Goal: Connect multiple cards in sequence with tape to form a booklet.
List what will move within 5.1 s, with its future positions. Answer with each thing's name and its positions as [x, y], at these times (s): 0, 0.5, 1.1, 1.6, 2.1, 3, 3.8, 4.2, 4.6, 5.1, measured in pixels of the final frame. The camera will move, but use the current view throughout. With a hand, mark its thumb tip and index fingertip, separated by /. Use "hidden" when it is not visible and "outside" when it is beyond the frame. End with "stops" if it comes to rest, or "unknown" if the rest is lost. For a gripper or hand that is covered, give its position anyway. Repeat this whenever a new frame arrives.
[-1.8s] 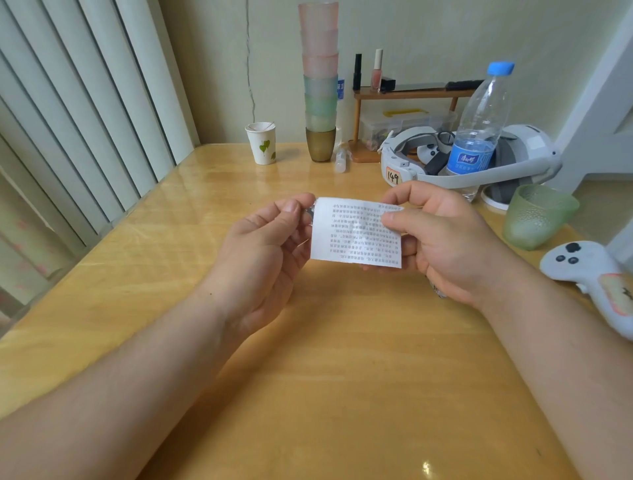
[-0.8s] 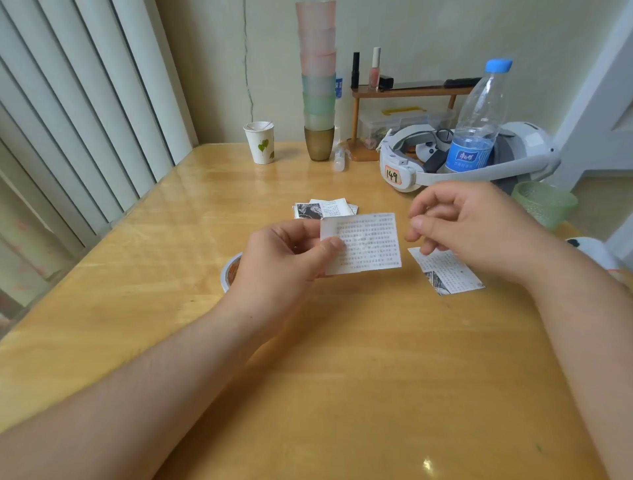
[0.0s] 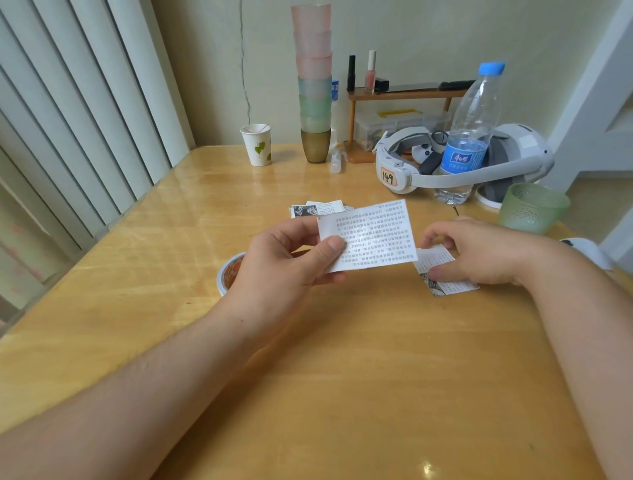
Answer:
white card with printed text: [367, 236] [357, 222] [334, 211] [306, 211] hidden hidden hidden hidden hidden hidden
text card with corner picture: [442, 271] [444, 267] [397, 238] [347, 213] [348, 228] [350, 226] [355, 225] [351, 227] [351, 226] [346, 224]
left hand: [337, 243]/[346, 233] [332, 241]/[333, 240] [309, 231]/[317, 217] [306, 231]/[322, 215] [327, 234]/[337, 223] [317, 227]/[335, 223] [316, 232]/[323, 226] [323, 238]/[334, 225] stops
right hand: [423, 279]/[420, 251] [426, 268]/[414, 229] [433, 231]/[428, 213] [382, 208]/[376, 206] [381, 215]/[376, 213] [381, 208]/[382, 210] [380, 208]/[385, 210] [377, 209]/[381, 209] [375, 208]/[382, 209] [380, 209]/[394, 199]

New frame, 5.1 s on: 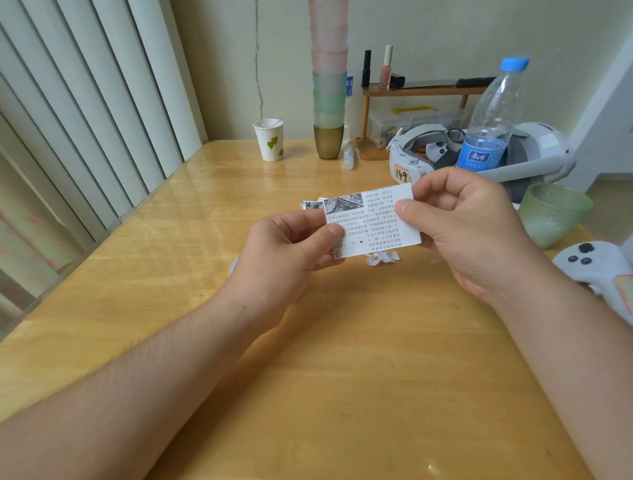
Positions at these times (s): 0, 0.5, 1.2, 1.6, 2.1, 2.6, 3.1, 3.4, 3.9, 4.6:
text card with corner picture: [372, 220] [372, 224] [371, 236] [365, 234] [363, 244] [363, 230] [366, 217] [363, 246] [364, 230] [362, 235]
left hand: [334, 231]/[346, 221] [334, 231]/[344, 222] [339, 246]/[346, 234] [352, 238]/[364, 230] [351, 246]/[352, 253] [361, 237]/[364, 234] [353, 232]/[364, 231] [340, 256]/[321, 269] [357, 238]/[351, 246] [350, 226]/[351, 222]
right hand: [396, 207]/[411, 197] [393, 212]/[402, 185] [370, 239]/[366, 223] [366, 238]/[360, 221] [360, 254]/[359, 250] [370, 241]/[375, 251] [362, 233]/[351, 214] [370, 244]/[363, 232] [365, 241]/[356, 222] [367, 229]/[361, 221]

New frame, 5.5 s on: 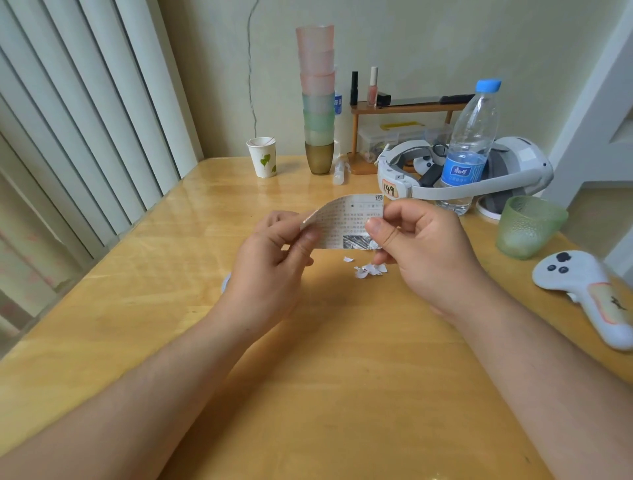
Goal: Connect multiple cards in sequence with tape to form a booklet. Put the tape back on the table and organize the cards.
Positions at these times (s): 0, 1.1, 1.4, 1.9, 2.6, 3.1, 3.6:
text card with corner picture: [345, 223] [320, 226] stops
roll of white tape: [226, 284] [226, 284] [226, 284] [226, 284] [246, 293] [247, 215] [245, 219]
left hand: [313, 230]/[331, 218] [299, 226]/[297, 225] [300, 229]/[298, 230] [307, 228]/[302, 221] [277, 320]/[252, 263] [270, 230]/[238, 209] [272, 232]/[236, 220]
right hand: [369, 222]/[370, 229] [337, 220]/[337, 225] [340, 224]/[338, 230] [336, 221]/[340, 211] [279, 306]/[292, 286] [285, 303]/[293, 289] [286, 305]/[289, 285]

